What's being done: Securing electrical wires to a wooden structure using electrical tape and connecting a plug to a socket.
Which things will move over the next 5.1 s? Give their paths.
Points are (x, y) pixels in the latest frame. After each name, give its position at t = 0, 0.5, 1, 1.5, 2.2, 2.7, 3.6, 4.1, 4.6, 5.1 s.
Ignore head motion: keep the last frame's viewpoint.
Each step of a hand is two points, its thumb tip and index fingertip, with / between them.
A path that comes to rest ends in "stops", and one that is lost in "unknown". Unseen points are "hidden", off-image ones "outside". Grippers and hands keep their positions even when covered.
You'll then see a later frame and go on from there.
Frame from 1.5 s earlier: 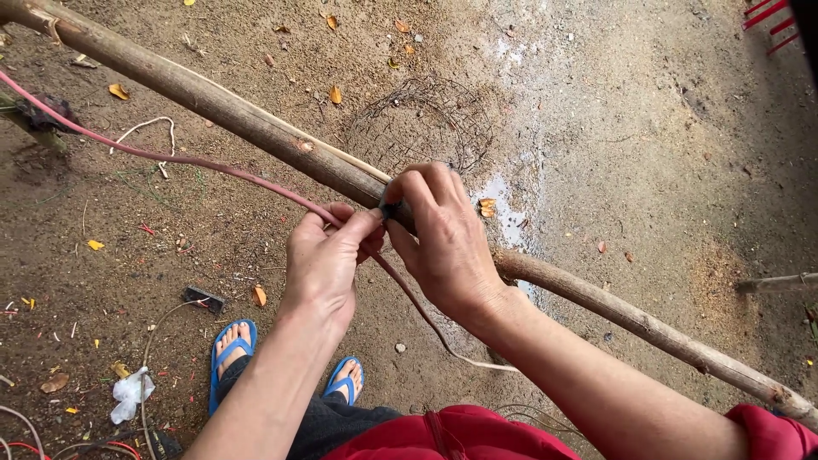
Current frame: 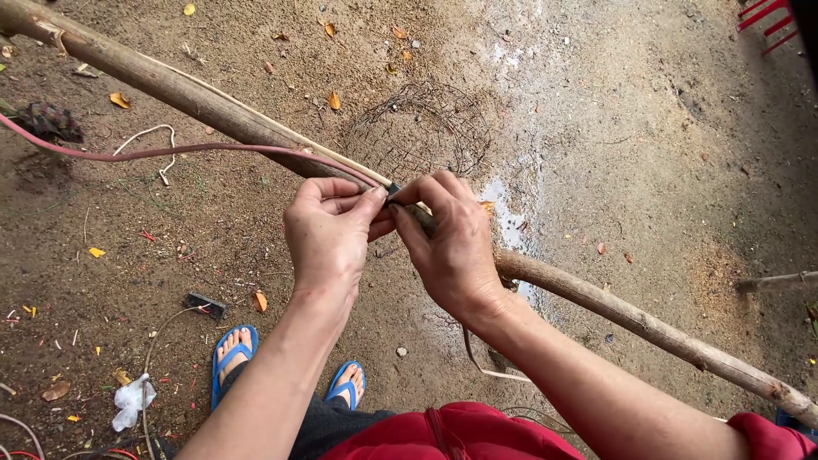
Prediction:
left hand: (383, 185)/(359, 185) (392, 183)/(355, 179) (388, 187)/(364, 190) (383, 196)/(363, 190) (392, 218)/(366, 192) (395, 213)/(368, 192) (392, 218)/(367, 194) (391, 223)/(369, 190) (379, 232)/(367, 199) (384, 219)/(371, 195)
right hand: (398, 208)/(397, 211) (391, 216)/(392, 214) (392, 226)/(383, 218) (397, 228)/(385, 218) (397, 223)/(398, 196) (387, 213)/(394, 187) (388, 218)/(390, 188) (386, 223)/(394, 194) (381, 226)/(396, 200) (377, 227)/(393, 207)

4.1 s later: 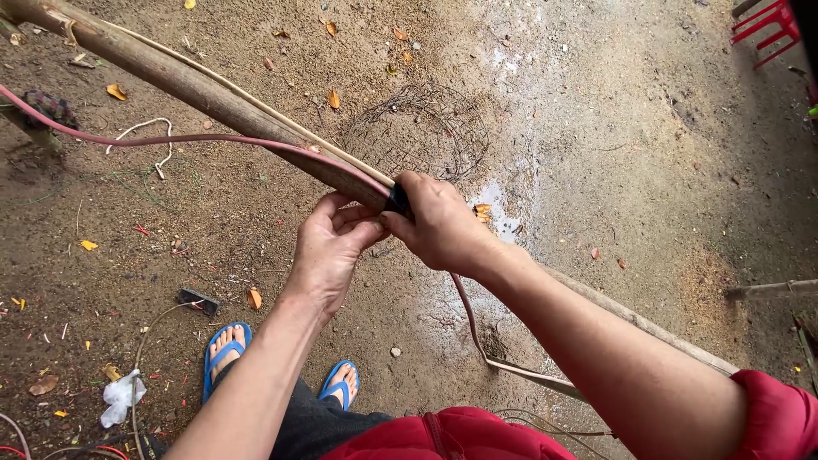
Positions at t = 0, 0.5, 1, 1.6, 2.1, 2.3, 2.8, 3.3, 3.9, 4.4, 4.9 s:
left hand: (393, 221)/(372, 188) (381, 230)/(369, 197) (387, 217)/(374, 193) (378, 216)/(370, 194) (375, 217)/(374, 211) (376, 216)/(377, 214) (380, 217)/(376, 212) (371, 211)/(375, 206) (362, 194)/(365, 199) (353, 189)/(359, 197) (351, 190)/(357, 199)
right hand: (388, 221)/(396, 193) (382, 224)/(398, 198) (379, 225)/(395, 205) (374, 224)/(394, 205) (374, 225)/(396, 209) (375, 224)/(395, 207) (381, 225)/(390, 188) (383, 228)/(399, 187) (383, 228)/(403, 200) (382, 220)/(395, 200) (376, 226)/(399, 210)

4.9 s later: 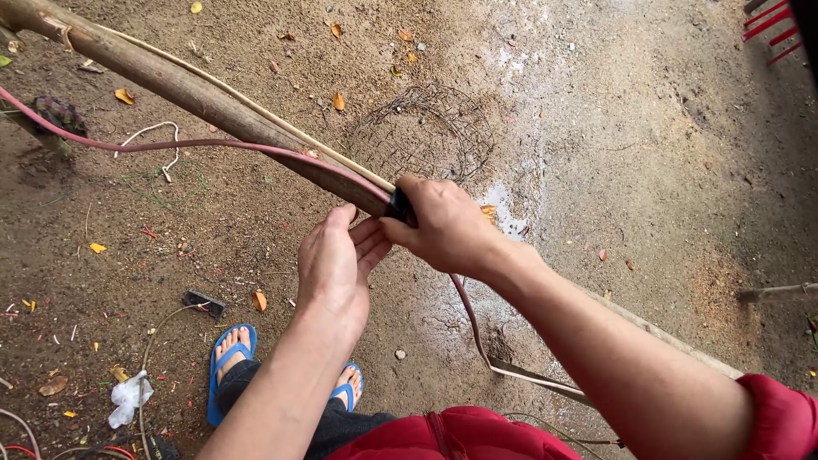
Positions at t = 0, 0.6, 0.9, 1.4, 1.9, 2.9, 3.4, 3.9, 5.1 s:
left hand: (352, 196)/(360, 204) (345, 200)/(351, 208) (335, 206)/(341, 214) (339, 219)/(345, 225) (376, 214)/(373, 219) (355, 233)/(348, 225) (286, 281)/(284, 264) (253, 326)/(265, 311) (208, 385)/(231, 379)
right hand: (379, 232)/(402, 215) (380, 236)/(398, 204) (379, 232)/(399, 203) (383, 226)/(399, 200) (399, 256)/(424, 187) (416, 225)/(422, 189) (447, 354)/(433, 349) (366, 417)/(358, 408) outside

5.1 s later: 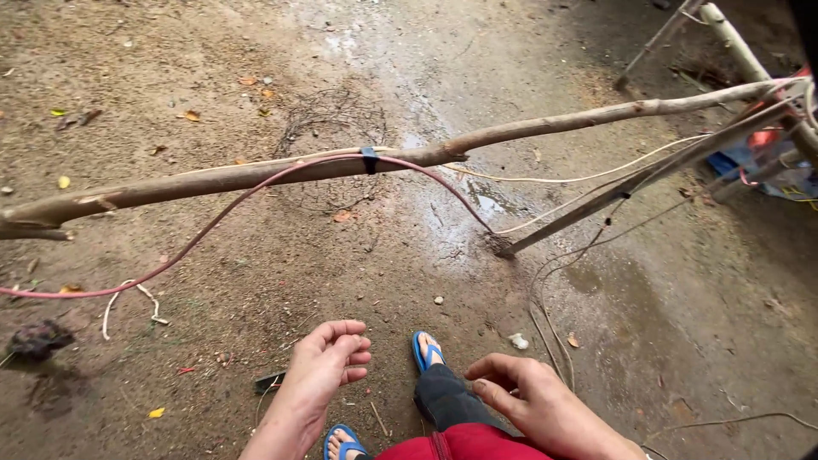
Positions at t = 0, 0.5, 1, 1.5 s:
left hand: (357, 339)/(365, 330) (395, 319)/(403, 309) (462, 283)/(460, 277) (471, 312)/(466, 304)
right hand: (475, 387)/(468, 385) (533, 308)/(521, 308) (597, 213)/(589, 214) (524, 232)/(519, 239)

